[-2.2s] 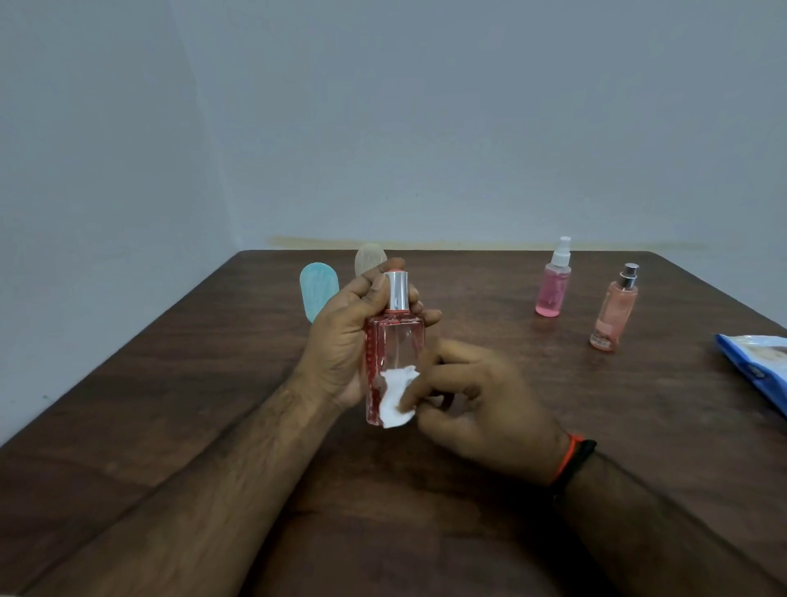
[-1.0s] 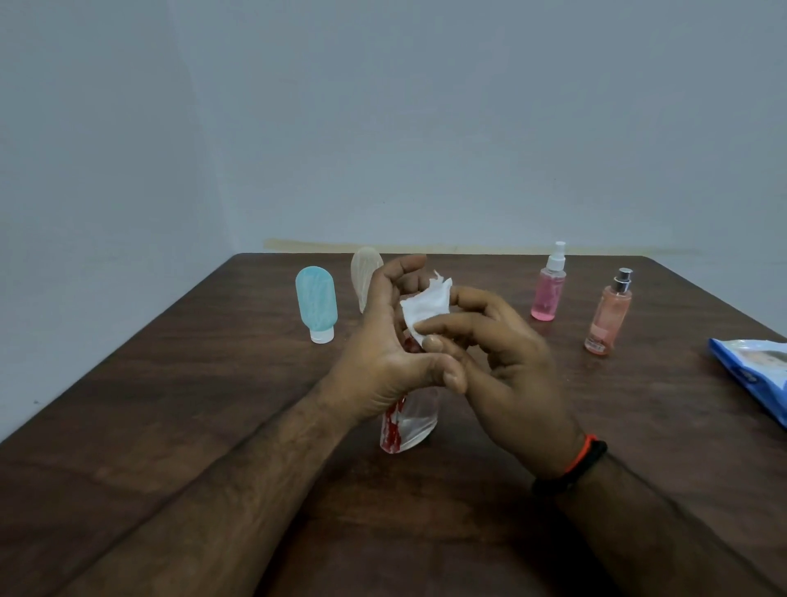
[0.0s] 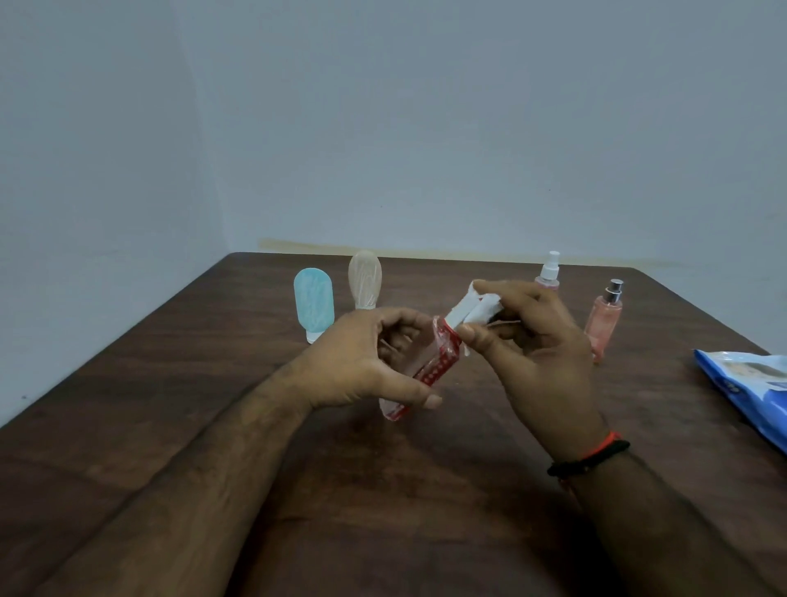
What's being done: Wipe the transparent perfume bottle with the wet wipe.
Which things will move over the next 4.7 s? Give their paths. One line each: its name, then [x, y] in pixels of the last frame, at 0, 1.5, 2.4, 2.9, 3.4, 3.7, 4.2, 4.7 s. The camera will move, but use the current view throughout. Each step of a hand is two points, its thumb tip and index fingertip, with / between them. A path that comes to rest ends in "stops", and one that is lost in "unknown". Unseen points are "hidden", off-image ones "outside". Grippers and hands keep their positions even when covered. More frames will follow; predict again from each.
clear perfume bottle with red edges: [433, 359] [419, 319] [393, 301] [409, 325] [407, 323] [405, 329] [421, 310] [460, 305]
white wet wipe: [475, 308] [469, 300] [421, 337] [435, 328] [428, 355] [430, 339] [506, 321] [514, 326]
left hand: [436, 399]/[437, 326] [431, 355]/[431, 305] [398, 292]/[409, 287] [409, 292]/[417, 319] [409, 293]/[411, 318] [419, 301]/[423, 324] [463, 323]/[405, 291] [494, 316]/[430, 281]
right hand: [465, 329]/[476, 283] [485, 312]/[487, 284] [432, 351]/[431, 335] [449, 339]/[446, 333] [437, 364]/[440, 359] [441, 354]/[439, 347] [508, 336]/[510, 324] [517, 337]/[518, 321]

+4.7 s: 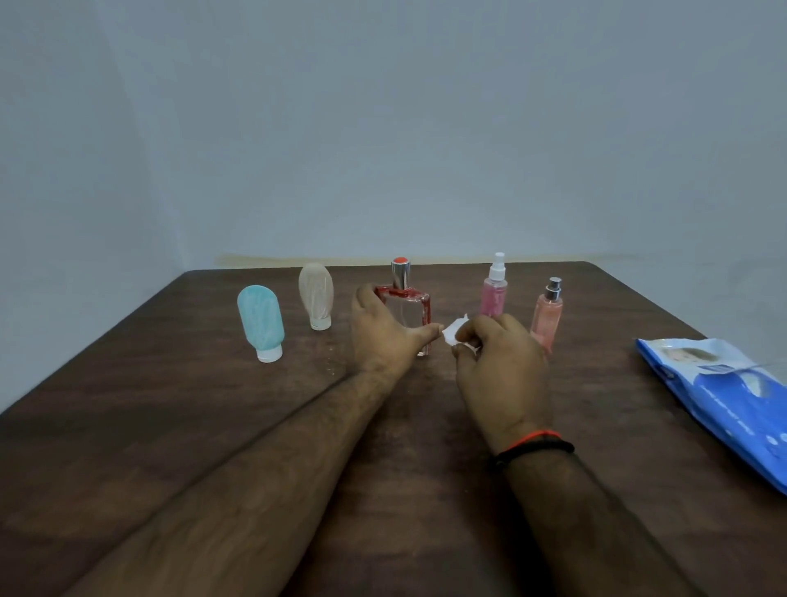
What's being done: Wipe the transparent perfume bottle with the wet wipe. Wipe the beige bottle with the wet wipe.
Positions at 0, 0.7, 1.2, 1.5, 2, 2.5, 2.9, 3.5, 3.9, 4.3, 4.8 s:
white wet wipe: [456, 331] [459, 333] [450, 334] [448, 336] [448, 336] [446, 338] [443, 340] [443, 339] [381, 362] [352, 396] [374, 370]
beige squeeze bottle: [316, 294] [316, 294] [318, 297] [319, 298] [319, 297] [327, 306] [330, 310] [325, 332] [367, 402] [350, 411] [364, 395]
left hand: [442, 321]/[379, 290] [435, 328]/[362, 286] [337, 252]/[329, 239] [324, 246]/[320, 243] [330, 256]/[312, 261] [333, 259]/[319, 264] [341, 263]/[332, 269] [329, 277]/[318, 289] [353, 339]/[359, 353] [350, 336]/[354, 354] [343, 342]/[365, 340]
right hand: [460, 341]/[460, 325] [453, 343]/[471, 305] [445, 344]/[459, 306] [444, 345]/[454, 308] [445, 345]/[454, 309] [444, 346]/[452, 311] [441, 346]/[449, 312] [441, 345]/[447, 315] [384, 369]/[376, 340] [374, 396]/[357, 396] [390, 366]/[372, 355]

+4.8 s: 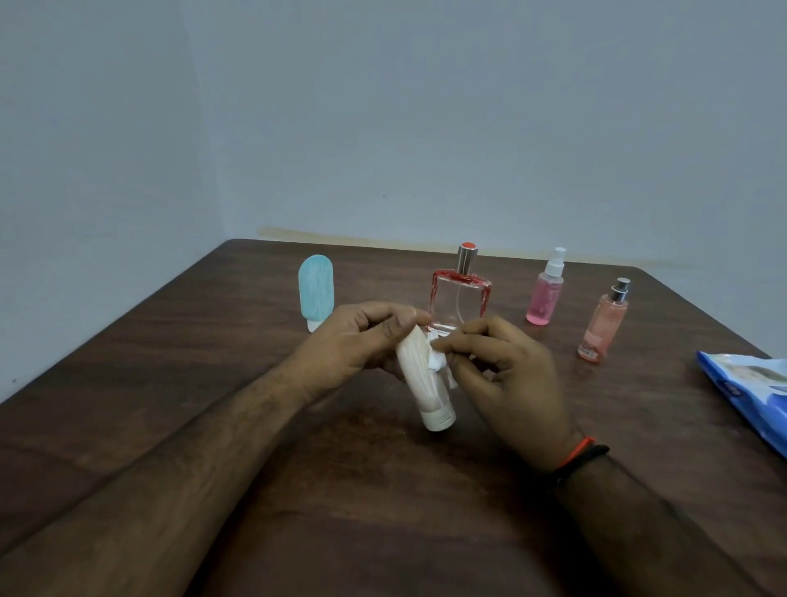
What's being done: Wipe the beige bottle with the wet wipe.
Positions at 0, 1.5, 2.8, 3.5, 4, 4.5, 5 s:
white wet wipe: [437, 353] [432, 342] [417, 361] [440, 336] [425, 324] [420, 339] [410, 351]
beige squeeze bottle: [424, 377] [411, 352] [382, 325] [411, 380] [413, 383] [397, 336] [380, 301]
left hand: [412, 321]/[427, 322] [412, 348]/[426, 305] [379, 313]/[400, 278] [417, 380]/[440, 332] [414, 372]/[434, 330] [397, 316]/[410, 288] [361, 281]/[373, 274]
right hand: [453, 350]/[436, 338] [444, 348]/[443, 334] [432, 370]/[425, 361] [461, 333]/[453, 322] [442, 348]/[429, 335] [432, 364]/[420, 323] [424, 367]/[413, 336]

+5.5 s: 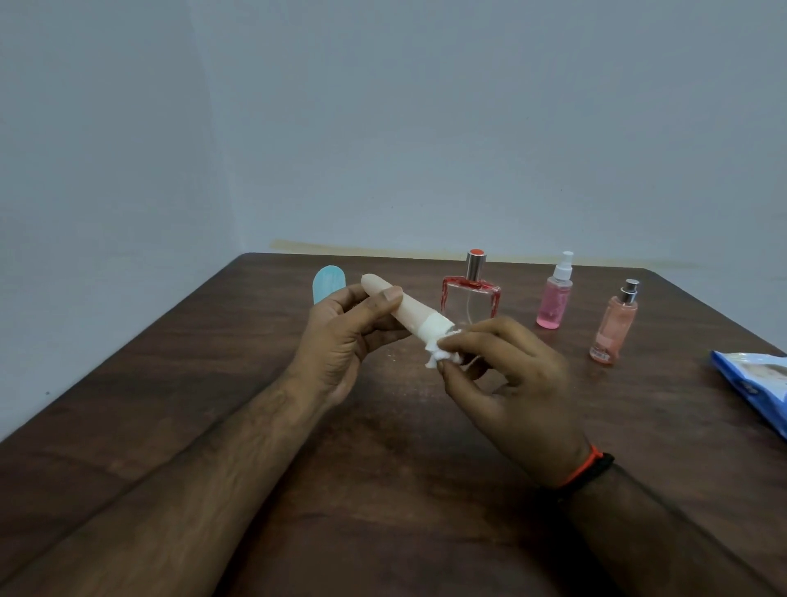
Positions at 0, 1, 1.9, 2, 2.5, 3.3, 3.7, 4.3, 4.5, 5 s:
white wet wipe: [441, 352] [461, 333] [439, 354] [438, 357] [425, 362] [434, 363] [450, 351] [452, 340] [441, 350] [426, 386]
beige squeeze bottle: [408, 310] [428, 312] [421, 336] [421, 338] [428, 352] [431, 375] [425, 366] [431, 378] [426, 378] [396, 341]
left hand: [393, 297]/[395, 293] [403, 305]/[409, 273] [408, 323]/[421, 289] [408, 325]/[423, 291] [416, 341]/[438, 310] [436, 348]/[454, 318] [421, 342]/[438, 311] [437, 377]/[444, 316] [437, 378]/[438, 321] [399, 325]/[397, 291]
right hand: [445, 359]/[445, 339] [462, 342]/[450, 322] [438, 366]/[439, 345] [439, 369]/[436, 348] [440, 372]/[436, 356] [447, 364]/[444, 352] [458, 353]/[458, 339] [464, 337]/[462, 323] [454, 347]/[446, 335] [433, 382]/[430, 369]

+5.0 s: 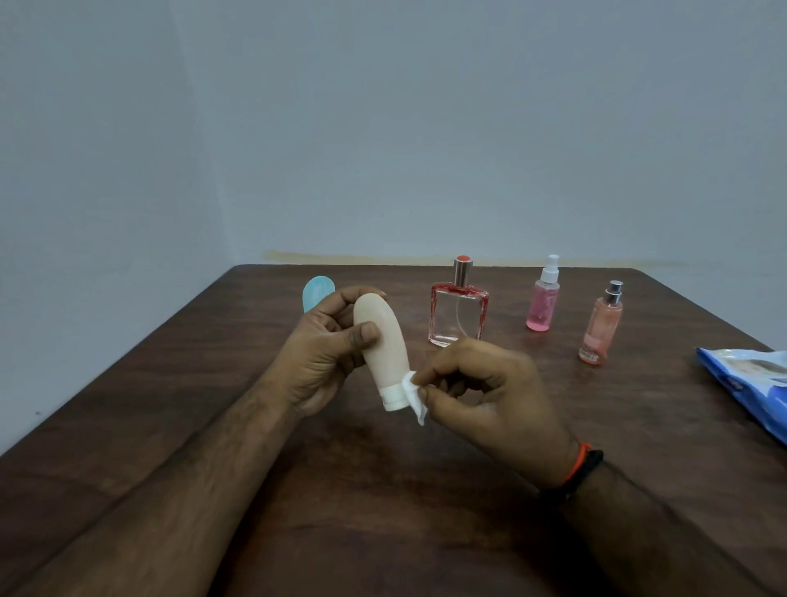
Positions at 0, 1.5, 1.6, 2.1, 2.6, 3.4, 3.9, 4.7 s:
white wet wipe: [414, 394] [430, 342] [436, 339] [412, 376] [434, 345] [423, 381] [424, 386] [424, 387]
beige squeeze bottle: [384, 350] [413, 388] [414, 381] [374, 327] [389, 322] [381, 313] [389, 292] [375, 293]
left hand: [384, 335]/[384, 300] [442, 387]/[416, 304] [437, 379]/[407, 303] [377, 310]/[356, 279] [373, 302]/[375, 299] [393, 298]/[376, 270] [404, 286]/[393, 261] [389, 285]/[382, 260]
right hand: [422, 389]/[418, 377] [436, 355]/[436, 327] [441, 352]/[444, 324] [423, 384]/[421, 363] [446, 351]/[446, 329] [432, 382]/[427, 368] [433, 388]/[424, 375] [434, 389]/[423, 375]

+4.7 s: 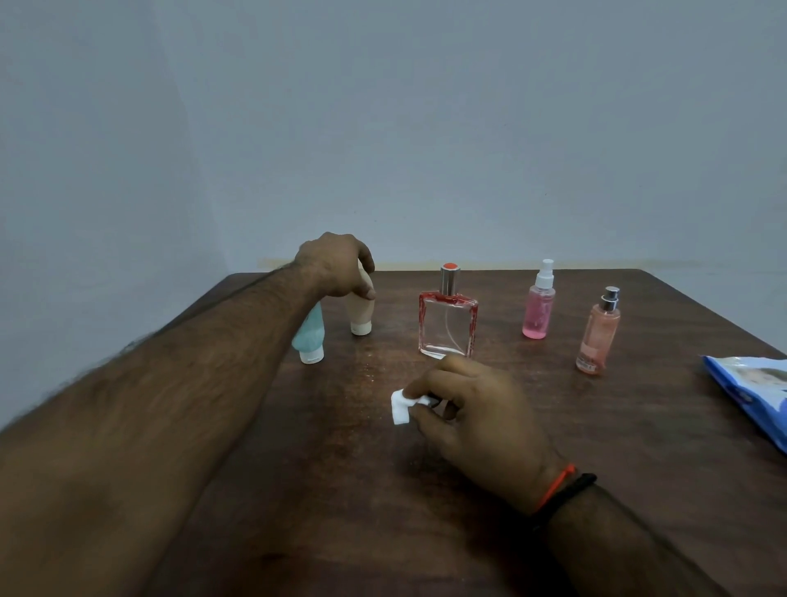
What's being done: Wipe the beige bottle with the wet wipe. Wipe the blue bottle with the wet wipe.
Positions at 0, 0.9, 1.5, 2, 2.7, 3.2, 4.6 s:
white wet wipe: [403, 405] [407, 404] [408, 402] [405, 401] [424, 349] [404, 360] [389, 373]
blue squeeze bottle: [309, 332] [309, 332] [309, 332] [308, 326] [409, 387] [397, 386] [382, 387]
left hand: [377, 294]/[370, 268] [454, 327]/[443, 282] [378, 262]/[367, 238] [305, 319]/[300, 297] [418, 373]/[419, 340] [405, 372]/[407, 334] [384, 378]/[407, 319]
right hand: [413, 406]/[403, 392] [415, 403]/[408, 391] [416, 402]/[408, 391] [415, 402]/[406, 387] [442, 353]/[439, 332] [421, 371]/[414, 348] [420, 377]/[407, 362]

